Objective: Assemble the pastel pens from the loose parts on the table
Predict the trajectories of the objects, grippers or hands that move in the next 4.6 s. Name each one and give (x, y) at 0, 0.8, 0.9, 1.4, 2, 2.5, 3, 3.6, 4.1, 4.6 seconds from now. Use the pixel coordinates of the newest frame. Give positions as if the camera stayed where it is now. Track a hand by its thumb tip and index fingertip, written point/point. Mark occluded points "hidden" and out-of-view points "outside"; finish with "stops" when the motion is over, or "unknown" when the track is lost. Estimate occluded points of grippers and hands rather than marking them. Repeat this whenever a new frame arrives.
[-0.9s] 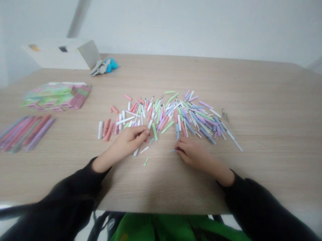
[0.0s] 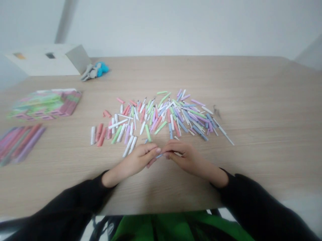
blue pen barrel: hidden hidden hidden (217, 127) (181, 131) (124, 131) (124, 133) (142, 140) (153, 143) (149, 145)
small blue pen clip: (160, 155) (229, 160) (230, 160) (230, 163) (221, 161) (164, 153) (166, 156) (177, 139) (200, 150) (192, 132)
left hand: (161, 147)/(152, 161) (201, 139)/(203, 134) (202, 140)/(203, 136) (218, 131)/(217, 128) (181, 135)/(188, 128) (122, 118)/(128, 136) (118, 117)/(126, 140) (144, 133)/(143, 149) (153, 140)/(152, 152) (151, 140)/(146, 153)
right hand: (164, 154)/(161, 159) (234, 162)/(228, 162) (234, 162)/(228, 162) (235, 163)/(229, 164) (226, 160)/(221, 160) (168, 149)/(166, 153) (170, 153)/(167, 156) (183, 139)/(181, 141) (200, 150)/(199, 152) (192, 131)/(191, 131)

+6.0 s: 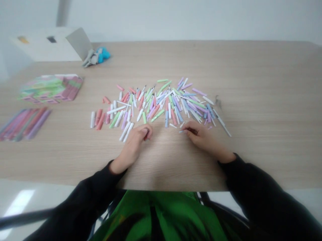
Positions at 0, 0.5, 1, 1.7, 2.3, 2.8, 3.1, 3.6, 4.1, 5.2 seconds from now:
blue pen barrel: hidden (150, 138) (155, 136) (146, 133) (153, 139) (157, 141) (158, 142) (158, 132) (138, 129) (151, 126)
white pen refill: (225, 127) (225, 127) (221, 125) (176, 134) (179, 117) (169, 123) (164, 125) (174, 119) (176, 138) (168, 139)
left hand: (148, 127)/(147, 138) (150, 126)/(153, 134) (161, 135)/(160, 143) (161, 132)/(156, 141) (162, 139)/(164, 142) (163, 142)/(163, 146) (165, 144)/(166, 146) (162, 133)/(161, 138) (136, 116)/(144, 122) (147, 123)/(145, 128)
right hand: (185, 131)/(182, 132) (193, 129)/(191, 123) (224, 131)/(224, 133) (180, 132)/(181, 135) (200, 105)/(189, 119) unknown

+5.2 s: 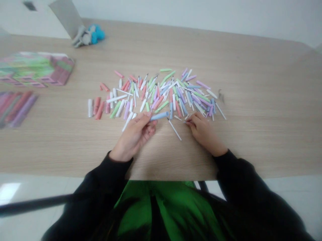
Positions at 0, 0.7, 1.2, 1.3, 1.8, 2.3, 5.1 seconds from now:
blue pen barrel: (159, 116) (166, 119) (167, 122) (166, 121) (160, 116) (158, 117) hidden
small blue pen clip: (186, 121) (179, 113) (179, 114) (179, 110) hidden hidden (164, 140)
left hand: (154, 113)/(152, 119) (162, 119)/(157, 124) (164, 121)/(160, 127) (163, 120)/(159, 125) (158, 117)/(162, 120) (157, 115)/(162, 121) unknown
right hand: (189, 122)/(186, 123) (185, 113)/(180, 116) (180, 114)/(174, 116) (177, 115)/(172, 108) (172, 110)/(168, 107) (166, 116)/(159, 105) (167, 142)/(160, 140)

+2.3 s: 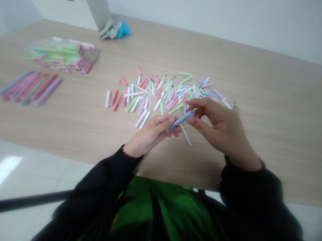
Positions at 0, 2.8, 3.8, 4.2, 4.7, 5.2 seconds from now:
blue pen barrel: (181, 120) hidden (82, 114) (91, 111) stops
small blue pen clip: hidden (175, 143) (175, 138) (175, 138) (177, 127) (175, 128)
right hand: (187, 120)/(183, 108) (176, 145)/(170, 142) (176, 139)/(174, 136) (175, 143)/(173, 137) (177, 130)/(174, 130) (178, 129)/(172, 129)

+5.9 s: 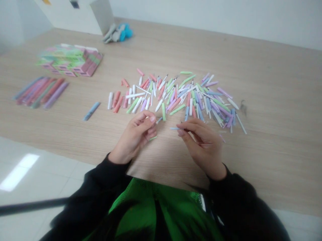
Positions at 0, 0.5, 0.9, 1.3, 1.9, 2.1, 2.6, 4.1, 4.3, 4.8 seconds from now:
blue pen barrel: (187, 114) (187, 114) (187, 114) (187, 114) (187, 114) (187, 114) (187, 114) (187, 114) (187, 114) (191, 108)
small blue pen clip: (175, 129) (171, 128) (176, 128) (174, 131) (172, 136) (170, 137) (170, 135) (190, 151) (199, 155) (237, 138)
left hand: (159, 119)/(155, 122) (163, 126)/(159, 128) (161, 124)/(162, 124) (167, 131)/(167, 131) (171, 137)/(168, 135) (172, 145)/(165, 141) (176, 148)/(166, 143) (177, 116)/(174, 119) (188, 116)/(182, 118) (188, 113)/(184, 116)
right hand: (180, 131)/(175, 130) (179, 131)/(171, 129) (182, 130)/(177, 128) (181, 132)/(176, 132) (173, 138)/(170, 133) (170, 140)/(174, 137) (166, 141)/(171, 135) (192, 152)/(188, 154) (202, 159)/(199, 159) (235, 138)/(235, 137)

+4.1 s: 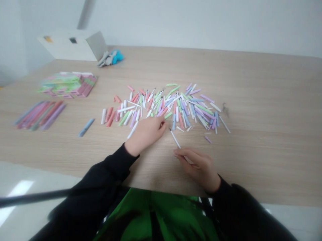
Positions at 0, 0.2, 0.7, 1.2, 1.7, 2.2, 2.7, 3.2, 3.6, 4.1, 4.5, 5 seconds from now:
blue pen barrel: (174, 122) (174, 122) (176, 115) (179, 115) (167, 118) (167, 115) (163, 113) (175, 118) (182, 122) (183, 124) (176, 121) (179, 122)
small blue pen clip: (176, 154) (184, 157) (211, 137) (202, 106) (198, 114) (197, 115) (196, 117) (199, 113) (196, 115) (194, 116) hidden hidden
left hand: (164, 124)/(162, 127) (175, 122)/(170, 125) (173, 120)/(171, 123) (178, 124)/(177, 127) (169, 116)/(173, 110) (164, 118)/(175, 113) (166, 114)/(172, 112) (174, 125)/(178, 109) (180, 128)/(186, 132) (181, 129)/(187, 132) (178, 123)/(184, 126) (178, 125)/(186, 127)
right hand: (178, 155)/(174, 157) (187, 160)/(183, 160) (210, 137)/(209, 136) (198, 108)/(201, 104) (196, 115)/(198, 112) (195, 117)/(197, 114) (193, 118)/(196, 115) (196, 114)/(199, 111) (194, 116)/(197, 112) (191, 116)/(193, 113) (192, 118)/(186, 106) (187, 123)/(185, 119)

